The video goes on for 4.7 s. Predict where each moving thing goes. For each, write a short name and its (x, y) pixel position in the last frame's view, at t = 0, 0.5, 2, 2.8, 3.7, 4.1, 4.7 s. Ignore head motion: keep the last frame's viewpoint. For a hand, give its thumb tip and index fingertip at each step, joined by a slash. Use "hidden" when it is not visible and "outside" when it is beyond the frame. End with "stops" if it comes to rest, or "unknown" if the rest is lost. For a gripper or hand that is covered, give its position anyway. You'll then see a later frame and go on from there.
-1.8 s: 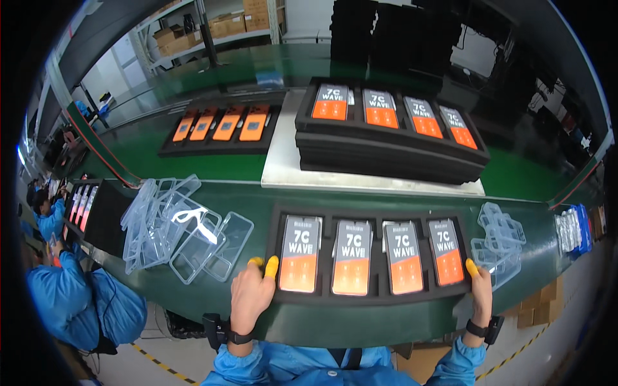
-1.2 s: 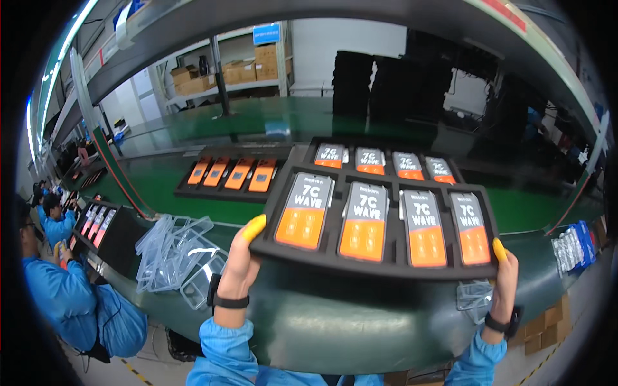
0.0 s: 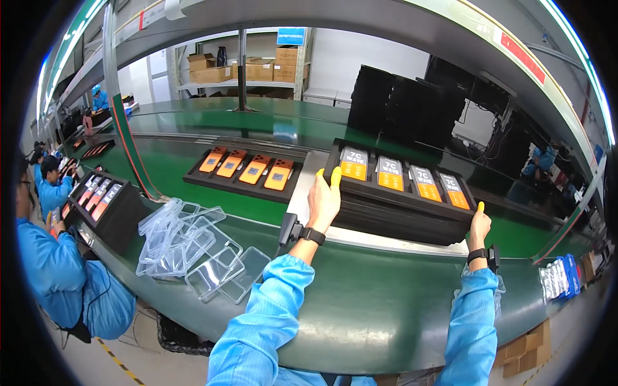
black foam tray of orange phones: (244, 170) (244, 170) (244, 169) (246, 180) (245, 188) (271, 250) (342, 314)
orange smartphone: (212, 160) (212, 160) (212, 158) (214, 169) (196, 163) (210, 200) (282, 284)
orange smartphone: (232, 164) (232, 164) (230, 162) (228, 169) (215, 166) (251, 215) (333, 294)
left hand: (334, 174)/(319, 173) (336, 176)/(321, 173) (293, 238)/(286, 215) (218, 195)/(231, 186) (206, 218)/(213, 201) (221, 291)/(247, 280) (335, 363)/(339, 355)
right hand: (477, 205)/(474, 213) (482, 208)/(476, 216) (284, 203)/(285, 192) (259, 229)/(259, 211) (273, 268)/(272, 251) (366, 339)/(368, 326) (456, 354)/(463, 344)

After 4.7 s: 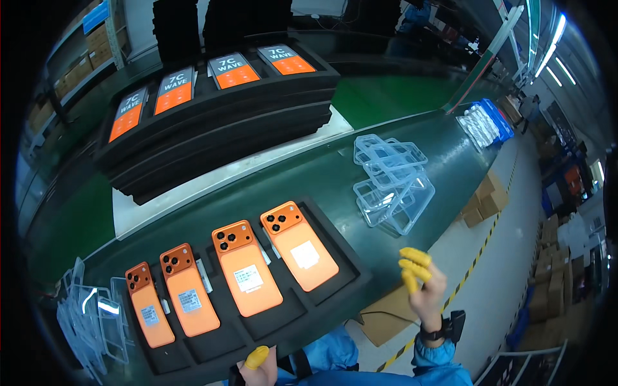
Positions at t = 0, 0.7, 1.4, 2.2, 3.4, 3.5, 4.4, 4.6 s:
black foam tray of orange phones: (232, 289) (226, 241) (226, 241) (234, 225) (241, 225) stops
orange smartphone: (148, 305) (146, 267) (146, 267) (146, 267) (146, 267) (146, 267) hidden hidden
orange smartphone: (188, 290) (194, 236) stops
clear phone case: hidden (403, 202) (208, 353) (196, 363) (196, 363) (196, 363) hidden hidden
left hand: (260, 351)/(259, 340) (246, 295)/(259, 289) (172, 360)/(177, 351) (181, 317)/(167, 311) (215, 367)/(183, 347) (213, 369)/(181, 348) (222, 342)/(202, 339) (227, 339)/(207, 337)
right hand: (399, 274)/(401, 261) (416, 177)/(419, 163) (232, 377)/(217, 365) (257, 295)/(242, 285) (200, 250)/(199, 245) (192, 255)/(191, 250) (135, 227)/(141, 228) (142, 219)/(148, 221)

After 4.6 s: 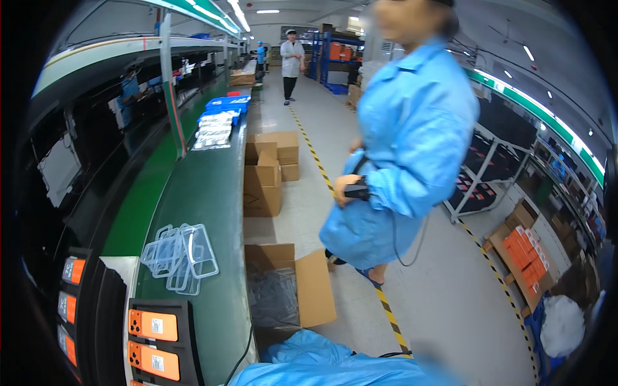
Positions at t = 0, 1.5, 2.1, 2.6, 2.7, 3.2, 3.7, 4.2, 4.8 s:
right hand: outside (184, 382)/outside outside outside outside outside outside (259, 379)/(223, 383) (266, 385)/outside

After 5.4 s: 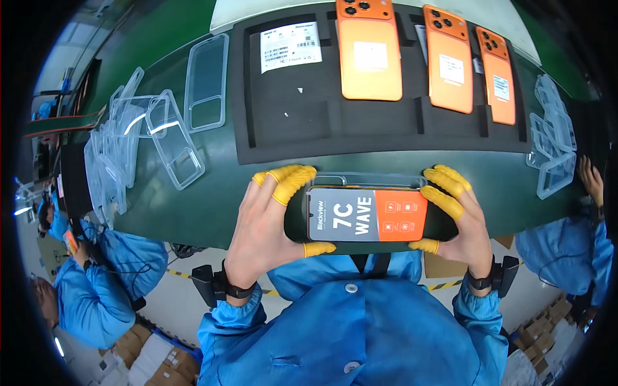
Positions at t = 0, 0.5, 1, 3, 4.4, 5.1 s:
orange smartphone: (367, 214) (360, 213) (358, 209) (336, 176) (298, 291) (294, 302)
clear phone case: (367, 193) (367, 193) (360, 200) (346, 177) (283, 309) (274, 321)
left hand: (322, 241)/(308, 172) (319, 242)/(304, 174) (317, 238)/(308, 173) (253, 196)/(262, 168) (184, 240)/(265, 154) (192, 274)/(278, 172)
right hand: (417, 241)/(424, 190) (416, 238)/(419, 187) (408, 240)/(417, 184) (391, 221)/(403, 174) (367, 326)/(371, 329) (367, 344)/(358, 348)

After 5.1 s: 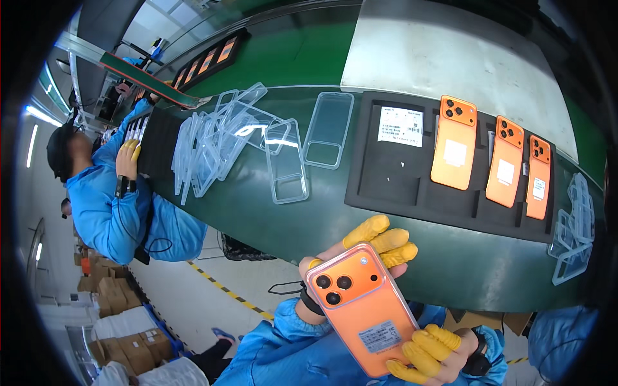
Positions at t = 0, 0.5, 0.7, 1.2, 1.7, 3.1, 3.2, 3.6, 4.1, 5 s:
orange smartphone: (365, 311) (432, 256) (439, 244) (362, 263) (365, 244) (348, 221) (326, 210) (331, 189) (379, 155) (387, 148)
clear phone case: (365, 311) (432, 254) (439, 242) (362, 261) (365, 242) (348, 221) (326, 210) (331, 189) (379, 155) (387, 148)
left hand: (297, 268)/(379, 219) (334, 273)/(375, 195) (357, 261)/(368, 192) (411, 287)/(423, 236) (410, 267)/(410, 209) (396, 229)/(379, 186) (380, 216)/(358, 173) (367, 208)/(353, 173) (382, 175)/(365, 137) (367, 158)/(365, 131)
right hand: (399, 362)/(395, 360) (457, 291)/(474, 264) (469, 284)/(477, 250) (402, 290)/(404, 262) (403, 278)/(403, 256) (406, 261)/(410, 258) (418, 269)/(422, 266) (443, 268)/(444, 258) (463, 267)/(464, 259) (575, 241)/(581, 230)

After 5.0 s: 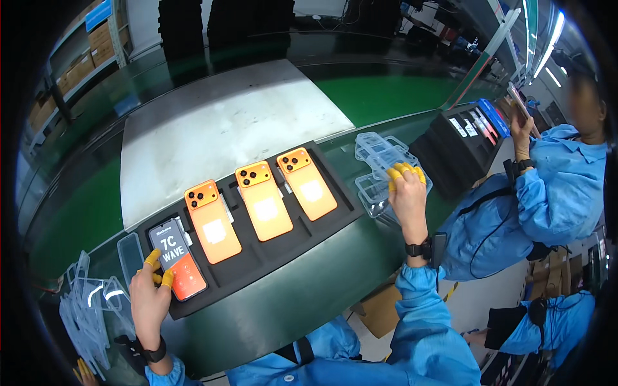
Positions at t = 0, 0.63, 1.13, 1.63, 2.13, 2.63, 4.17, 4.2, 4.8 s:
orange smartphone: (212, 222) (212, 222) (212, 222) (214, 220) (209, 211) (250, 337) (252, 330) (252, 330) (247, 327)
clear phone case: (394, 183) (263, 292) (257, 322) (251, 323) stops
left hand: (168, 275)/(156, 255) (211, 316)/(219, 303) (227, 344)/(220, 336) (224, 346)/(209, 333) (249, 350)/(206, 320) (237, 350)/(203, 320) stops
right hand: (395, 184)/(393, 172) (266, 341)/(239, 330) (223, 245)/(238, 230) (216, 232)/(241, 218) (222, 213)/(223, 195) (283, 350)/(256, 342) (297, 333)/(277, 307) (297, 332)/(277, 307) (291, 330)/(272, 300)

